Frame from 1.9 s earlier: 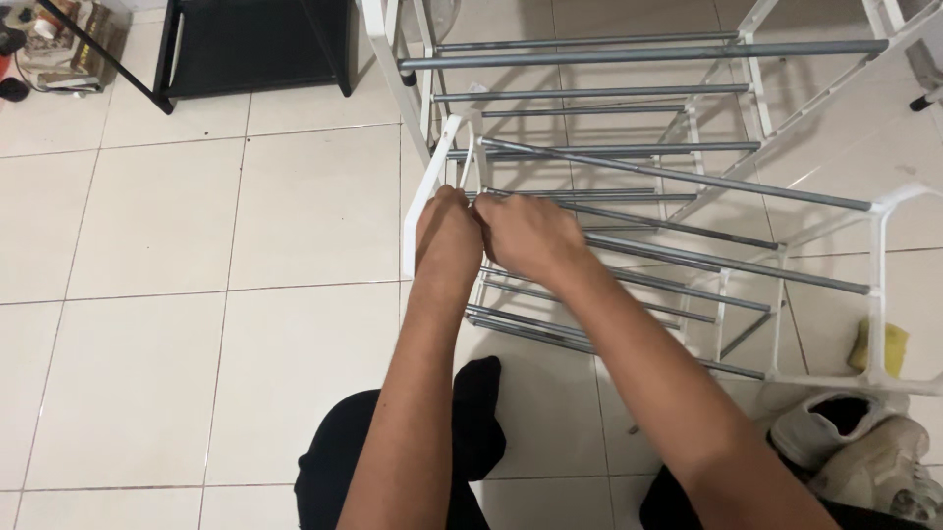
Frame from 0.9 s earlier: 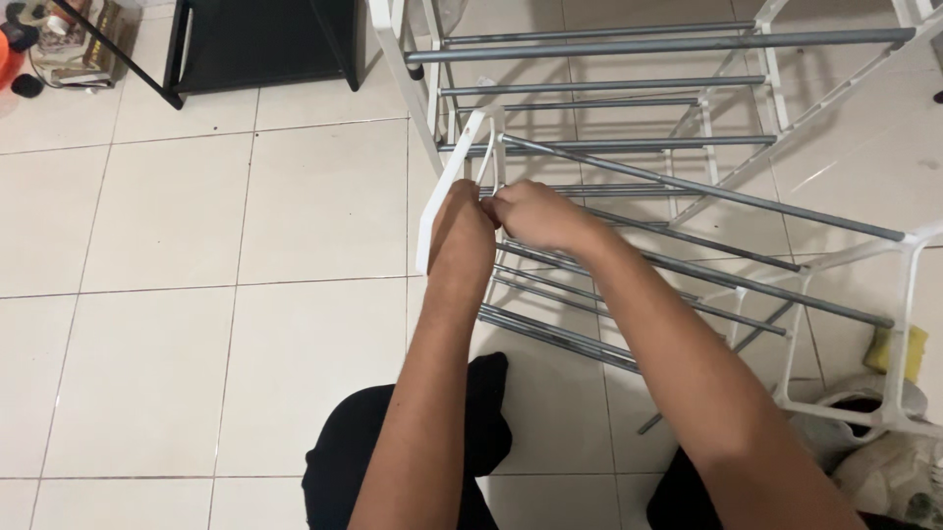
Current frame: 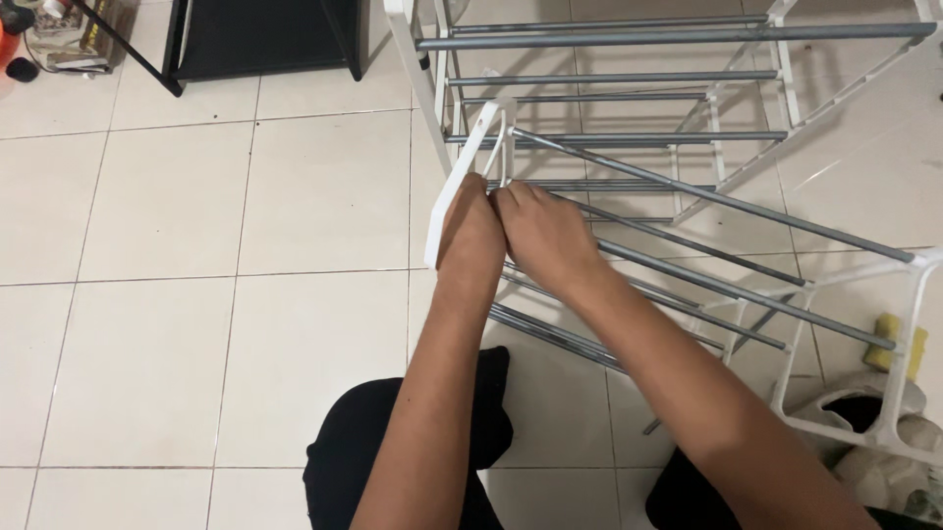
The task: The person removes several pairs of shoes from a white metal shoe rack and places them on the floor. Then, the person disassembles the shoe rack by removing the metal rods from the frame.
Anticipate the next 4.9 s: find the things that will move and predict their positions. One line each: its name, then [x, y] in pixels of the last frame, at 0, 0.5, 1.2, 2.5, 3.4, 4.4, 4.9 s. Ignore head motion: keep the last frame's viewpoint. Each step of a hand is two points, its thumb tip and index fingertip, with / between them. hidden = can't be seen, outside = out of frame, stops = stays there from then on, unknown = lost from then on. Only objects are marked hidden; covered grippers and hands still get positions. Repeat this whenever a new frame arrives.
small white shoe rack with metal rods: [660, 291] [660, 294] [665, 297] [662, 302] [628, 301] [583, 271] [575, 277]
gray metal rod: [693, 277] [697, 274] [700, 279] [687, 293] [634, 263] [566, 251] [555, 263]
left hand: [475, 178]/[495, 203] [476, 184]/[495, 203] [490, 218]/[485, 191] [485, 206]/[482, 190] [475, 231]/[447, 184] [763, 258]/[770, 246] [756, 253]/[750, 250]
right hand: [510, 219]/[505, 206] [507, 212]/[507, 213] [507, 212]/[510, 208] [506, 211]/[508, 203] [771, 320]/[889, 294] [796, 270]/[803, 271] [797, 277]/[801, 275]

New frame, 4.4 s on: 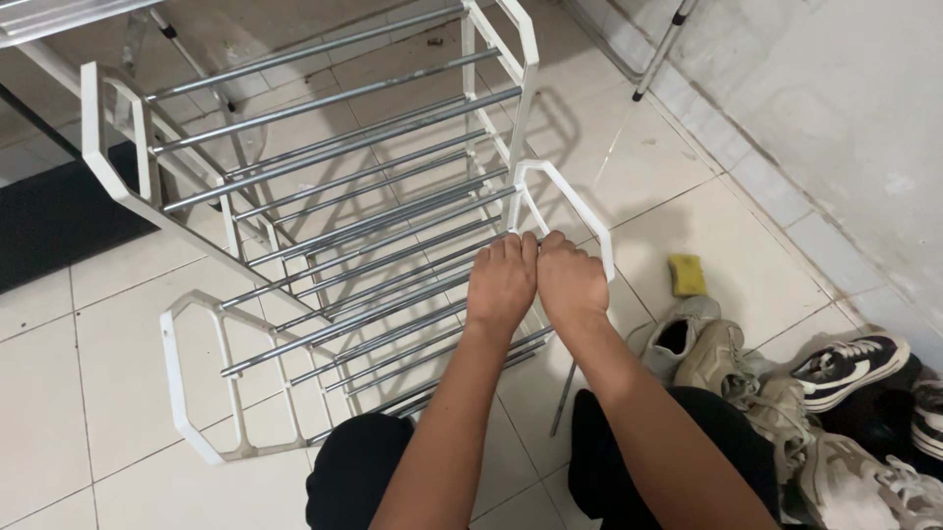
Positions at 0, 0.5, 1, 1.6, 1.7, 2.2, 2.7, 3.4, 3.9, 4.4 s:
left hand: [524, 257]/[523, 247] [523, 254]/[520, 254] [526, 257]/[523, 252] [531, 258]/[535, 235] [528, 259]/[531, 245] [526, 256]/[538, 248] [534, 251]/[530, 248] [539, 250]/[540, 243] [541, 251]/[533, 251] [553, 252]/[535, 256]
right hand: [554, 255]/[559, 254] [556, 261]/[557, 258] [557, 257]/[559, 256] [560, 254]/[568, 251] [560, 253]/[567, 251] [562, 255]/[568, 251] [564, 257]/[569, 254] [565, 259]/[569, 254] [564, 262]/[570, 254] [570, 254]/[578, 252]

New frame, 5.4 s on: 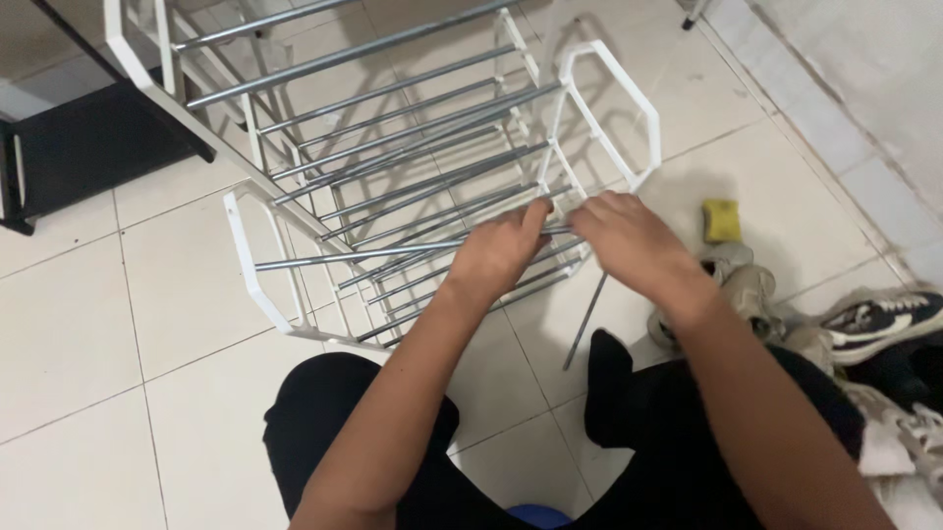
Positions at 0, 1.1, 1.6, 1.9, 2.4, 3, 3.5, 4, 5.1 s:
small white shoe rack with metal rods: [435, 228] [435, 228] [435, 228] [435, 228] [435, 228] [486, 228] [496, 230] [485, 240] [489, 254]
gray metal rod: [420, 247] [632, 260] [616, 273] [620, 271] [601, 288] stops
gray metal rod: [417, 143] [417, 143] [417, 143] [417, 143] [417, 143] [417, 143] [464, 158] [451, 167] [476, 182]
gray metal rod: [594, 299] [594, 299] [637, 276] [632, 269] [606, 290] stops
left hand: [548, 238]/[537, 212] [605, 331]/[591, 321] [581, 308]/[579, 295] [582, 310]/[579, 295] [578, 324]/[571, 318] [392, 237]/[357, 217] [314, 215]/[300, 218] [255, 215]/[288, 218] [258, 213]/[302, 221]
right hand: [597, 232]/[573, 222] [624, 285]/[642, 279] [618, 294]/[635, 284] [615, 292]/[632, 283] [618, 276]/[634, 280] [451, 219]/[446, 187] [393, 195]/[390, 169] [324, 221]/[303, 200] [317, 213]/[312, 203]

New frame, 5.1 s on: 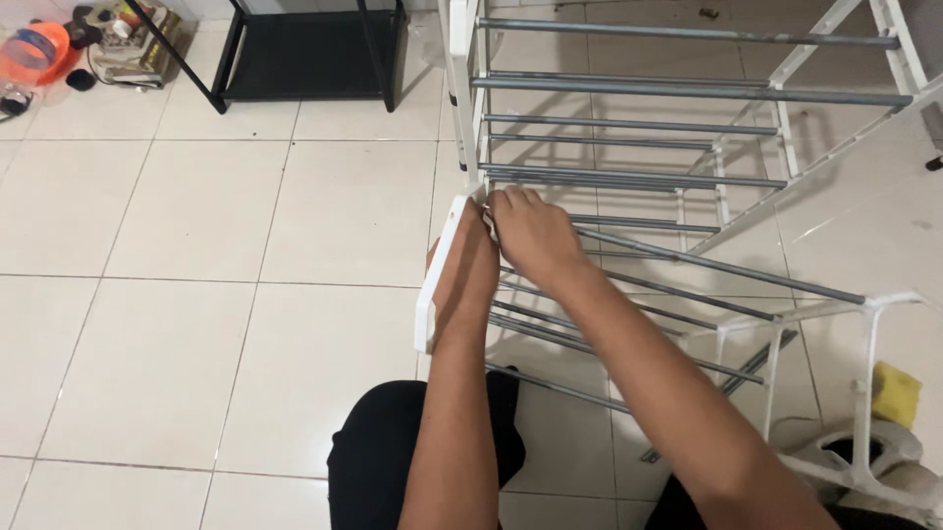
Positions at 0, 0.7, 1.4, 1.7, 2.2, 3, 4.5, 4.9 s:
small white shoe rack with metal rods: [634, 324] [629, 327] [643, 353] [636, 358] [645, 346] [634, 329] [609, 320] [615, 318]
gray metal rod: [675, 255] [673, 262] [685, 289] [667, 286] [674, 287] [656, 276] [608, 259] [618, 267]
left hand: [468, 202]/[493, 223] [456, 205]/[479, 221] [480, 227]/[477, 232] [473, 237]/[471, 239] [495, 259]/[473, 236] [659, 299]/[661, 262] [835, 267]/[804, 268] [833, 272]/[815, 265]
right hand: [503, 219]/[501, 207] [488, 230]/[495, 238] [713, 321]/[744, 290] [768, 316]/[779, 307] [773, 306]/[780, 296] [796, 310]/[835, 289] [876, 270]/[877, 274] [869, 276]/[868, 271]

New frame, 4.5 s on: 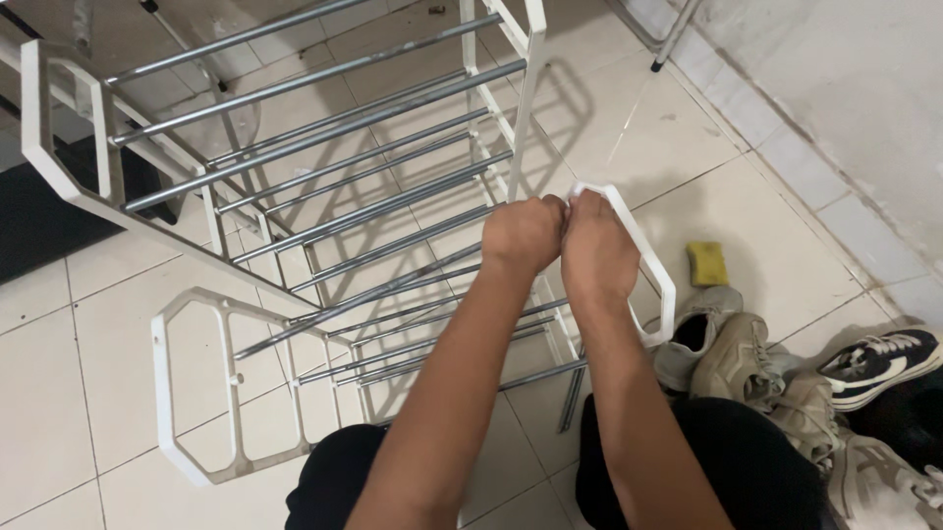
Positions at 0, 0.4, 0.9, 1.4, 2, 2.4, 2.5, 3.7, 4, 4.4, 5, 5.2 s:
small white shoe rack with metal rods: [420, 339] [421, 336] [422, 335] [422, 334] [422, 339] [420, 340] [423, 338] [421, 342] [421, 342] [421, 342] [376, 310] [374, 307]
gray metal rod: [401, 283] [409, 287] [399, 269] [409, 285] [406, 292] [392, 287] [392, 289] [507, 341] [605, 330] [642, 326] [575, 284] [589, 292]
left hand: [562, 211]/[546, 220] [559, 217]/[547, 216] [557, 212]/[550, 205] [554, 212]/[544, 216] [555, 215]/[540, 215] [550, 222]/[527, 222] [543, 226]/[525, 219] [489, 353]/[469, 340] [531, 377]/[519, 363] [608, 393]/[593, 367] [523, 311]/[521, 302] [534, 310]/[535, 289]
right hand: [576, 206]/[583, 207] [574, 213]/[576, 207] [580, 208]/[581, 204] [570, 211]/[573, 213] [566, 210]/[570, 206] [571, 209]/[574, 206] [574, 208]/[576, 202] [697, 327]/[671, 302] [695, 307]/[713, 279] [609, 345]/[624, 319] [565, 319]/[570, 298] [574, 320]/[581, 306]

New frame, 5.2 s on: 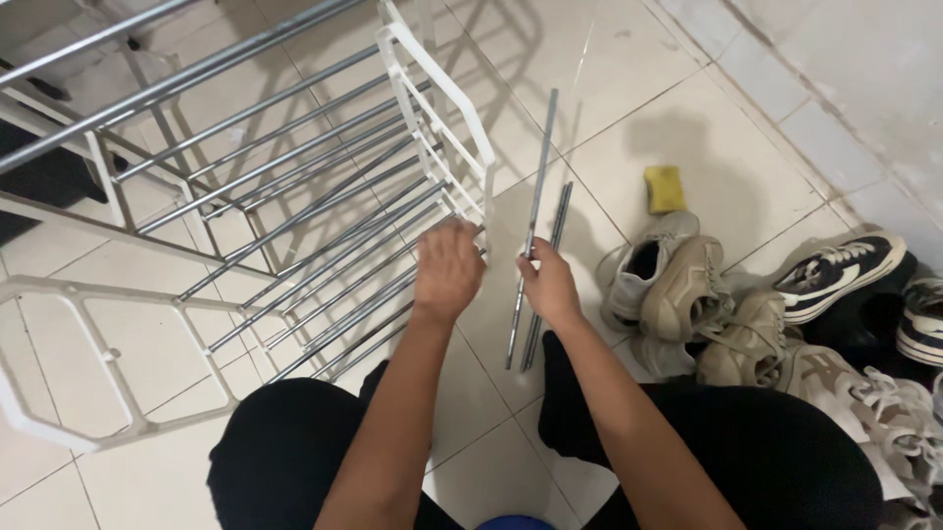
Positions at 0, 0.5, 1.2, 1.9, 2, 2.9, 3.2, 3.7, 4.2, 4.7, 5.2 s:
small white shoe rack with metal rods: [295, 265] [333, 250] [333, 250] [333, 250] [333, 250] [347, 253] [346, 249] [362, 266] [359, 262] stops
gray metal rod: [532, 230] [558, 261] [540, 259] stops
left hand: [475, 253]/[473, 232] [525, 296]/[525, 281] [513, 302]/[504, 288] [414, 369]/[409, 370] [383, 389]/[378, 394] [274, 377]/[249, 365] [268, 373]/[251, 362] [245, 365]/[222, 356] [266, 356]/[236, 354] [266, 348]/[235, 342] [263, 351]/[235, 341]
right hand: [520, 260]/[527, 246] [550, 280]/[560, 274] [528, 285]/[538, 271] [407, 331]/[429, 330] [362, 332]/[383, 327] [293, 371]/[278, 367] [285, 363]/[279, 361] [257, 353]/[275, 352] [272, 349]/[266, 340] [270, 339]/[282, 338] [269, 335]/[291, 335]

